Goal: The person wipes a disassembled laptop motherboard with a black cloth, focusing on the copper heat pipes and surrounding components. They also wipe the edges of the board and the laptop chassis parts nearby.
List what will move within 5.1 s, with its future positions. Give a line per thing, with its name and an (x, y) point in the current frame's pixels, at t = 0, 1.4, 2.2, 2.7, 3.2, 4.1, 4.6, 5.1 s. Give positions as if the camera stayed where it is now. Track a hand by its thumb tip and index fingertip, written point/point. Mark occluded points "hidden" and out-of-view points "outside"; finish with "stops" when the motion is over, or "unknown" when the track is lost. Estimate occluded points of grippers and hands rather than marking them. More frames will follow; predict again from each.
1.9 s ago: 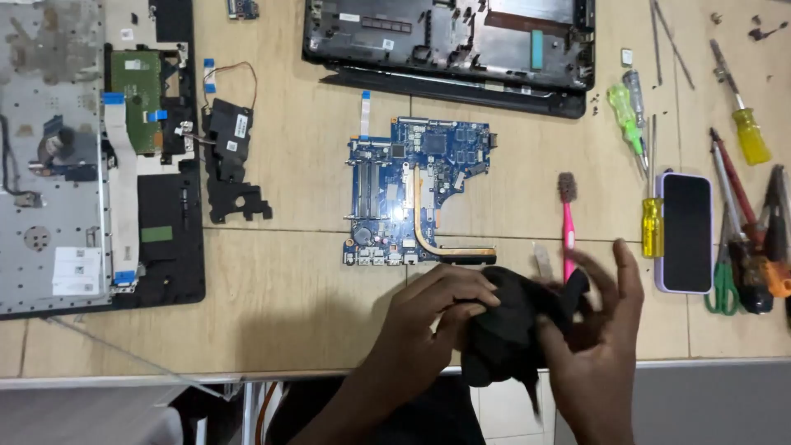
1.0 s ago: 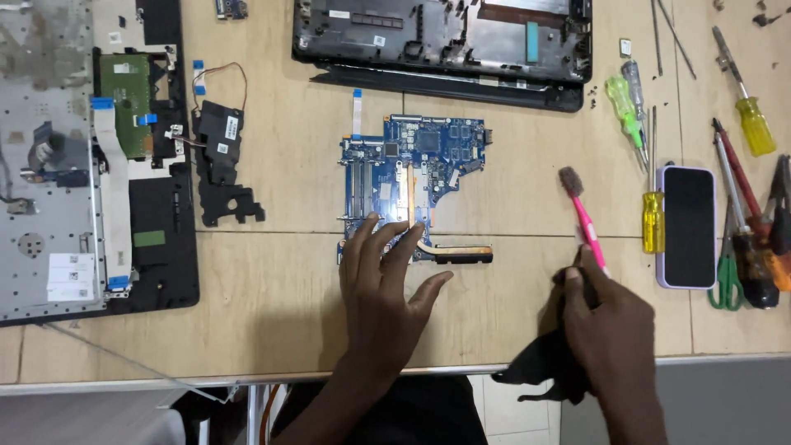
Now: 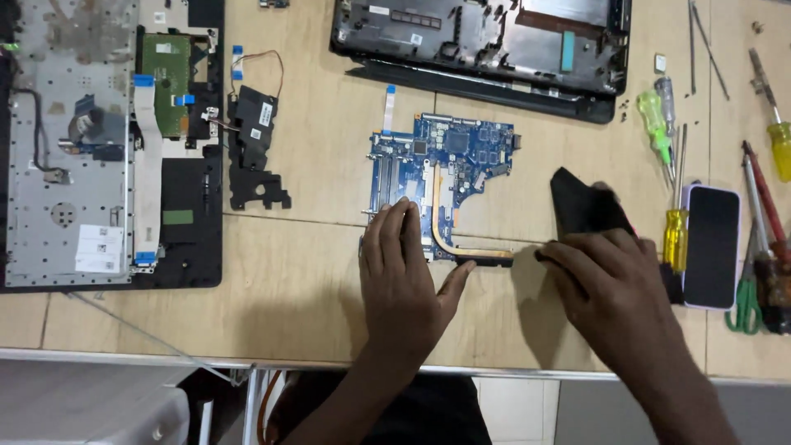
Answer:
black cloth: (591, 216) (539, 207) (546, 203) (544, 197) (551, 202) (543, 203) (541, 205) (556, 199)
left hand: (475, 256)/(414, 208) (439, 269)/(432, 240) (441, 261)/(430, 236) (451, 258)/(435, 250) (460, 260)/(433, 248) (444, 262)/(437, 231) (444, 256)/(440, 250) (469, 262)/(445, 240)
right hand: (551, 267)/(544, 246) (443, 262)/(439, 256) (452, 234)/(448, 210) (424, 200)/(428, 193) (438, 172)/(440, 162) (430, 209)/(426, 200) (432, 190)/(433, 181) (438, 192)/(438, 185)

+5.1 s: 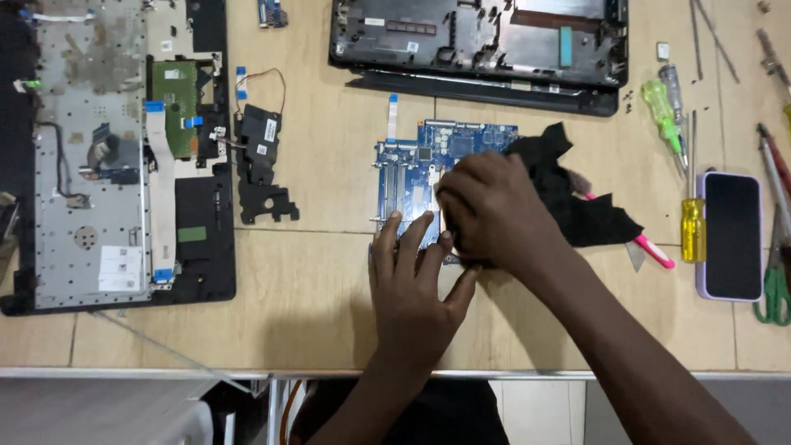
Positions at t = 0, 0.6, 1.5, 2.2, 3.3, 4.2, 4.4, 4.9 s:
black cloth: (559, 195) (554, 196) (552, 193) (566, 188) (501, 188) (496, 194) (485, 192) (495, 196)
left hand: (475, 264)/(449, 243) (467, 262)/(446, 248) (476, 264)/(445, 243) (475, 267)/(449, 240) (420, 273)/(400, 234) (419, 270)/(400, 251) (417, 272)/(398, 246) (412, 287)/(405, 249)
right hand: (440, 196)/(439, 189) (438, 185)/(441, 178) (435, 182)/(435, 179) (451, 195)/(455, 185) (401, 211)/(382, 170) (398, 205)/(382, 195) (379, 206)/(364, 210) (394, 228)/(370, 214)

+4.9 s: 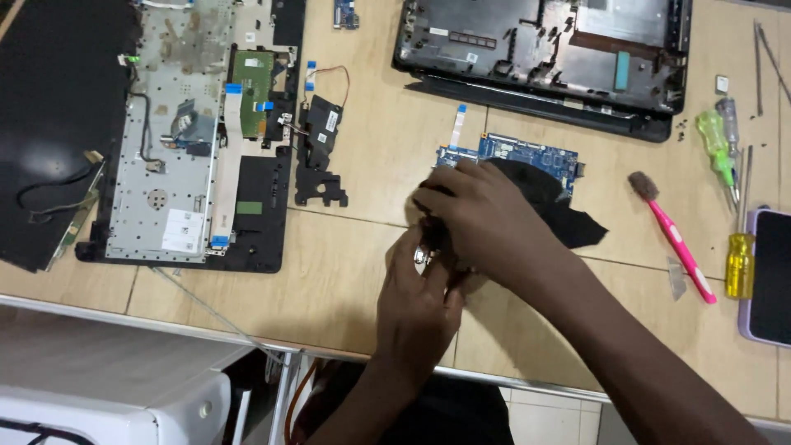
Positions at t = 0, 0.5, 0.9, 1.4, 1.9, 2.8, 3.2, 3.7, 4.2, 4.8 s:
black cloth: (541, 200) (596, 217) (514, 336) (457, 292) (542, 295) (558, 314) (558, 328) (551, 319) (473, 279) (546, 332)
left hand: (449, 281)/(448, 242) (450, 281)/(449, 231) (443, 269)/(422, 235) (424, 268)/(423, 238) (430, 269)/(423, 238) (421, 271)/(432, 240) (418, 272)/(434, 241) (425, 269)/(432, 246) (444, 277)/(448, 240) (424, 273)/(450, 247)
right hand: (437, 222)/(417, 206) (492, 254)/(471, 217) (481, 262)/(462, 236) (448, 243)/(435, 236) (449, 268)/(449, 246) (443, 274)/(439, 258) (444, 279)/(445, 270) (449, 277)/(448, 244) (470, 266)/(477, 246) (458, 281)/(469, 246)

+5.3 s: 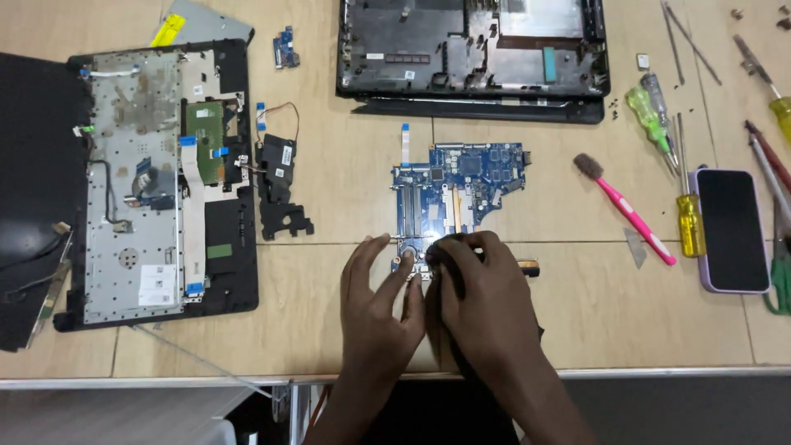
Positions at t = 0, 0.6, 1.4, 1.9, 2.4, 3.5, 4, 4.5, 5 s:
black cloth: (447, 272) (526, 303) (526, 313) (448, 320) (532, 336) (542, 318) (544, 327) (547, 325) (490, 292)
left hand: (413, 277)/(412, 256) (421, 282)/(424, 243) (426, 282)/(424, 243) (418, 281)/(421, 241) (432, 287)/(445, 265) stops
right hand: (445, 266)/(440, 242) (440, 253)/(437, 230) (440, 269)/(442, 252) (442, 266)/(431, 252) (448, 291)/(457, 262) (451, 279)/(447, 258) (454, 280)/(452, 271) (456, 277)/(456, 280) (474, 289)/(467, 269)

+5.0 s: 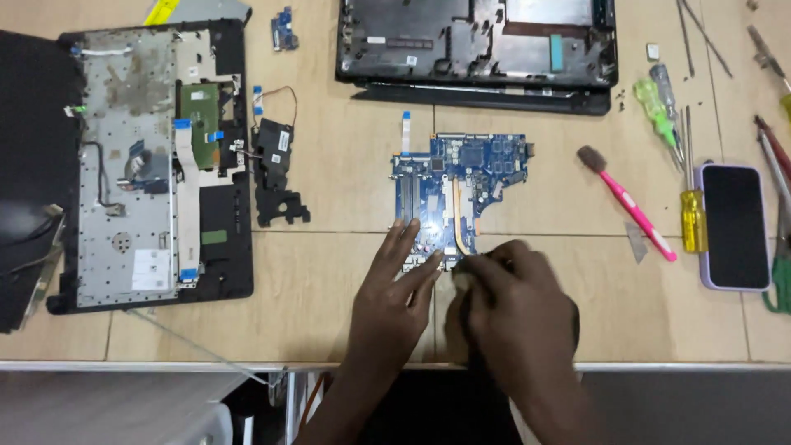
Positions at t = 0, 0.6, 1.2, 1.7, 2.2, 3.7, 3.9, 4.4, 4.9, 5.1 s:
black cloth: (488, 284) (532, 256) (573, 287) (602, 312) (676, 312) (581, 297) (630, 286) (596, 265) (595, 267) (564, 267)
left hand: (434, 275)/(443, 254) (485, 270)/(484, 257) (459, 258)/(457, 252) (546, 318)/(558, 290) (532, 337)/(541, 330) (476, 285)/(466, 265) (480, 280)/(437, 220) (457, 268)/(434, 224) (457, 267)/(432, 223) (478, 270)/(446, 228)
right hand: (473, 282)/(466, 261) (523, 305)/(547, 242) (718, 291)/(707, 292) (663, 361)/(708, 281) (678, 363)/(688, 350) (597, 241)/(599, 203) (560, 225)/(545, 185) (452, 247)/(449, 232) (450, 243)/(449, 224) (530, 203)/(527, 150)

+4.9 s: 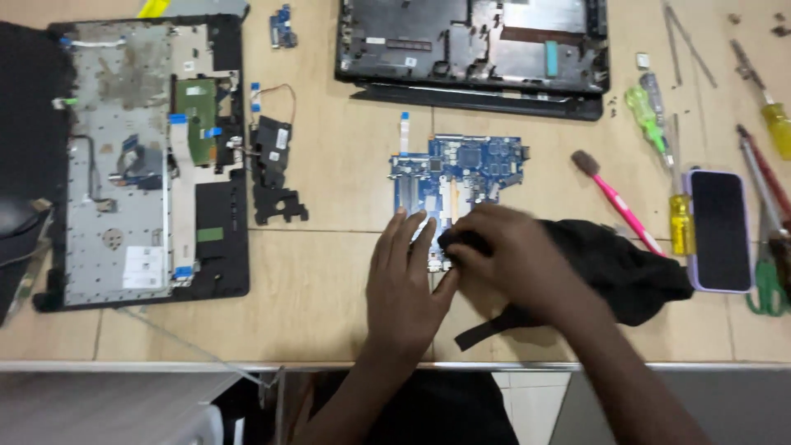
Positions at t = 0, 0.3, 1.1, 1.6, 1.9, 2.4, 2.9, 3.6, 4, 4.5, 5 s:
black cloth: (593, 266) (564, 265) (662, 285) (592, 268) (567, 272) (562, 278) (561, 226) stops
left hand: (456, 265)/(433, 221) (479, 269)/(449, 227) (539, 298)/(536, 292) (543, 278)/(542, 258) (526, 266)/(526, 252) (514, 262)/(532, 253) (464, 260)/(413, 209) (450, 272)/(417, 210) (451, 268)/(418, 209) (457, 266)/(419, 207) (462, 264)/(418, 210)
right hand: (451, 242)/(450, 223) (532, 203)/(530, 151) unknown

